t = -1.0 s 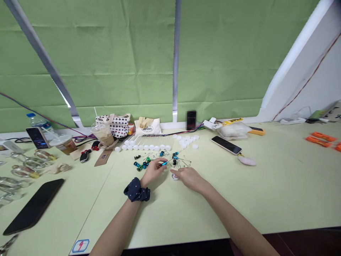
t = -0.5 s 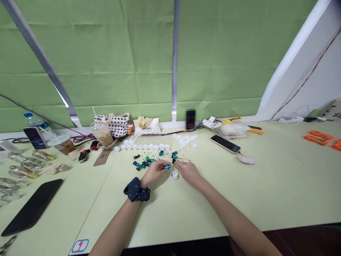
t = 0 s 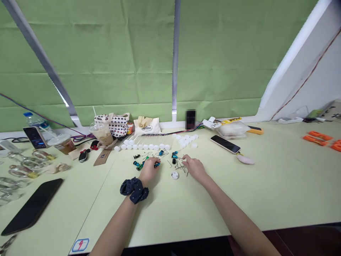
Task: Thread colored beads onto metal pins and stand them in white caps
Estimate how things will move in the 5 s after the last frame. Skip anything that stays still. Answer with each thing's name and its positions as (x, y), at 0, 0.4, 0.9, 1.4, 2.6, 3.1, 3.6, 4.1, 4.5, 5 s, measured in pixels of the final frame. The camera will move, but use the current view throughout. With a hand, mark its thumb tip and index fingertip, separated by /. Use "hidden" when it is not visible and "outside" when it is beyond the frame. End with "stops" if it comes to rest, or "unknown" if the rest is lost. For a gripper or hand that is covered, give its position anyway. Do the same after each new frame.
thin metal pin: (182, 159) (183, 158) (180, 158) (176, 163) stops
left hand: (157, 166)/(161, 163) (162, 164)/(165, 161) (176, 157)/(176, 156) (169, 161)/(173, 157) (171, 165)/(173, 162) stops
right hand: (184, 162)/(183, 160) (186, 159)/(186, 161) (185, 160)/(181, 163) (178, 164)/(176, 166) (177, 165)/(175, 168) (176, 165)/(175, 169) (176, 168)/(176, 172) (180, 166)/(176, 168) (181, 165)/(177, 167) (177, 169)/(178, 167)

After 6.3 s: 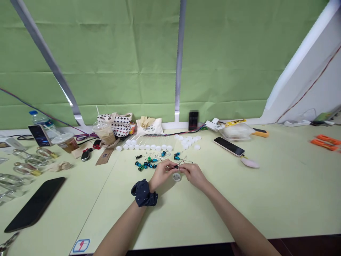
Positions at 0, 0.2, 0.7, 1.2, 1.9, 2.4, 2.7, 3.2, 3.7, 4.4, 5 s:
shiny black bead: (176, 166) (177, 169) (178, 169) (177, 169) (171, 163) (170, 168) (165, 167) (155, 162) (158, 164) (163, 168) hidden
shiny blue bead: (164, 154) (164, 154) (164, 154) (164, 154) (164, 154) (164, 154) (164, 154) (164, 154) (164, 154) (164, 154) (158, 163)
left hand: (179, 170)/(179, 168) (179, 172)/(180, 169) (180, 172)/(180, 170) (180, 172)/(180, 169) (173, 166)/(174, 163) (175, 170)/(176, 168) (168, 168)/(170, 167) (157, 163)/(160, 160) (163, 165)/(164, 162) (157, 154)/(158, 155) (155, 151)/(158, 151)
right hand: (182, 169)/(178, 172) (182, 170)/(182, 173) (181, 170)/(179, 172) (181, 170)/(181, 171) (180, 174)/(175, 176) (180, 167)/(178, 170) (184, 164)/(183, 166) (183, 164)/(183, 167) (183, 164)/(183, 168) (183, 164)/(182, 168) (180, 166)/(178, 166)

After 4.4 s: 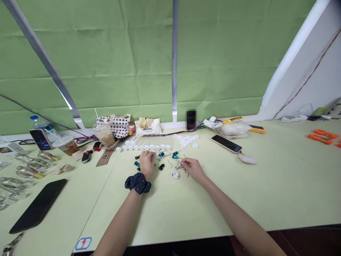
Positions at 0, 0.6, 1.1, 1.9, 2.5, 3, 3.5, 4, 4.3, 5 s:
shiny blue bead: (161, 154) (156, 162) (167, 163) (171, 165) (172, 164) (173, 165) (174, 165) (175, 167) stops
left hand: (156, 154)/(157, 155) (153, 151)/(156, 150) (169, 163)/(173, 155) (171, 164)/(175, 160) (172, 165)/(174, 161) (173, 168)/(176, 163) (174, 168)/(176, 164) (178, 172)/(178, 166) stops
right hand: (181, 162)/(181, 166) (178, 164)/(176, 164) (177, 166)/(176, 166) (177, 166)/(176, 167) (178, 166)/(176, 168) (177, 169)/(176, 171) (181, 166)/(181, 170) (182, 166)/(183, 169) (181, 167)/(179, 168) (179, 169)/(179, 169)

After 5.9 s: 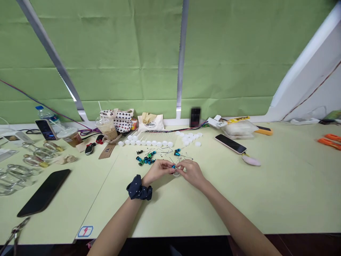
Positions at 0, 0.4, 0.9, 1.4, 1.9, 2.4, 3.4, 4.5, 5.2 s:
shiny blue bead: (174, 166) (174, 166) (170, 165) (162, 159) hidden hidden hidden hidden hidden
shiny blue bead: (177, 154) (177, 154) (177, 154) (177, 154) (178, 153) (175, 157) (175, 161) stops
left hand: (175, 171)/(177, 167) (175, 169)/(177, 167) (173, 168)/(174, 164) (162, 160)/(167, 158) (177, 156)/(179, 152) (176, 161)/(176, 157) (176, 164)/(176, 161) stops
right hand: (178, 169)/(176, 169) (179, 168)/(176, 168) (179, 165)/(175, 161) (186, 160)/(184, 161) (190, 156)/(190, 160) (180, 162)/(177, 163) (180, 163)/(178, 167) stops

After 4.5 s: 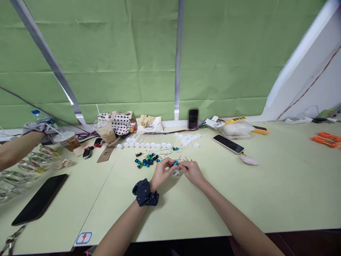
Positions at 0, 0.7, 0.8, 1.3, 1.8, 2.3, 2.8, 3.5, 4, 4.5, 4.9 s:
shiny blue bead: (175, 149) (175, 149) (175, 149) (175, 149) (175, 149) (175, 149) (175, 149) (175, 149) (176, 146) (174, 161) (174, 161)
thin metal pin: hidden hidden hidden hidden hidden hidden hidden (183, 158) (186, 156) (177, 161) (177, 162)
left hand: (178, 166)/(177, 164) (177, 166)/(176, 164) (177, 167)/(177, 165) (178, 167)/(177, 166) (178, 168)/(177, 167) (172, 163)/(172, 161) (173, 168)/(175, 164) (169, 155)/(172, 150) (176, 148)/(177, 147) (174, 162)/(177, 161) (174, 164)/(175, 161)
right hand: (181, 165)/(178, 171) (179, 166)/(177, 169) (180, 167)/(179, 169) (179, 167)/(176, 169) (180, 166)/(180, 167) (178, 168)/(176, 169) (179, 164)/(176, 166) (185, 157)/(185, 160) (188, 155)/(187, 158) (178, 163)/(176, 164) (177, 164)/(176, 167)

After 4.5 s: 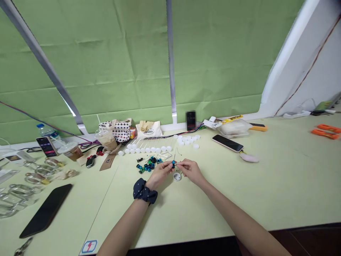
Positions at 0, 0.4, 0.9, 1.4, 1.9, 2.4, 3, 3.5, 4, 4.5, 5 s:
shiny blue bead: (174, 164) (173, 164) (176, 172) (173, 170) (172, 169) (174, 169) (173, 169) (173, 168) (171, 167) (171, 167) (173, 169)
left hand: (174, 165)/(178, 164) (174, 167)/(176, 164) (175, 174)/(180, 171) (174, 172)/(178, 168) (176, 171)/(177, 167) (177, 171)/(177, 169) (176, 171)/(176, 169) (175, 170)/(175, 168) (174, 170)/(174, 167) (174, 170)/(174, 166) (176, 172)/(176, 169)
right hand: (178, 166)/(177, 167) (177, 166)/(177, 170) (180, 178)/(177, 184) (177, 175)/(177, 183) (178, 171)/(179, 175) (178, 171)/(179, 171) (178, 171)/(178, 169) (179, 170)/(177, 169) (179, 169)/(179, 171) (180, 166)/(178, 168) (178, 168)/(177, 170)

